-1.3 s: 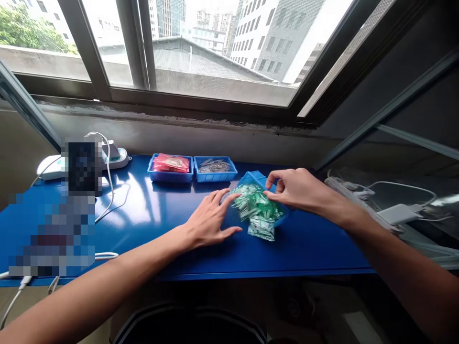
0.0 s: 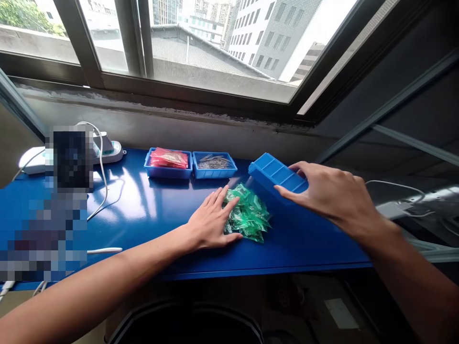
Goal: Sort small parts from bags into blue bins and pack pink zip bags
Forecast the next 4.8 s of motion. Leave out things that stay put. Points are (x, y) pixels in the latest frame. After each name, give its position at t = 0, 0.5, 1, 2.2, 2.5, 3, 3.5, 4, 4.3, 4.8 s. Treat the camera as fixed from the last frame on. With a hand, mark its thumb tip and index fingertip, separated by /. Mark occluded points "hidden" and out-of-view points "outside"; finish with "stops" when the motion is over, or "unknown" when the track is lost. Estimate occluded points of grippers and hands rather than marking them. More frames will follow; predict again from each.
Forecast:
blue plastic bin: (278, 177) (271, 187) (275, 171) (252, 171) stops
blue plastic bin: (214, 165) (214, 165) (214, 165) (214, 165) (213, 167) (218, 175) (218, 179) (225, 174) (228, 152) (213, 156)
clear bags of small metal parts: (214, 161) (214, 161) (214, 161) (214, 161) (212, 163) (217, 174) (217, 193) stops
left hand: (243, 239)/(240, 197) (243, 239)/(243, 194) (243, 237)/(245, 198) (240, 240)/(245, 201) (241, 242)/(246, 202) (246, 240)/(256, 212) (238, 236)/(249, 213) (239, 232)/(251, 229) (233, 213)/(238, 195) (231, 212)/(231, 191)
right hand: (275, 185)/(289, 171) (277, 189)/(275, 176) (277, 160)/(273, 164) (253, 166)/(243, 163) (216, 153)/(211, 156) (226, 161)/(225, 162) (231, 180)/(235, 176) (244, 181)/(247, 180) (240, 159)/(242, 152) (219, 147)/(220, 146)

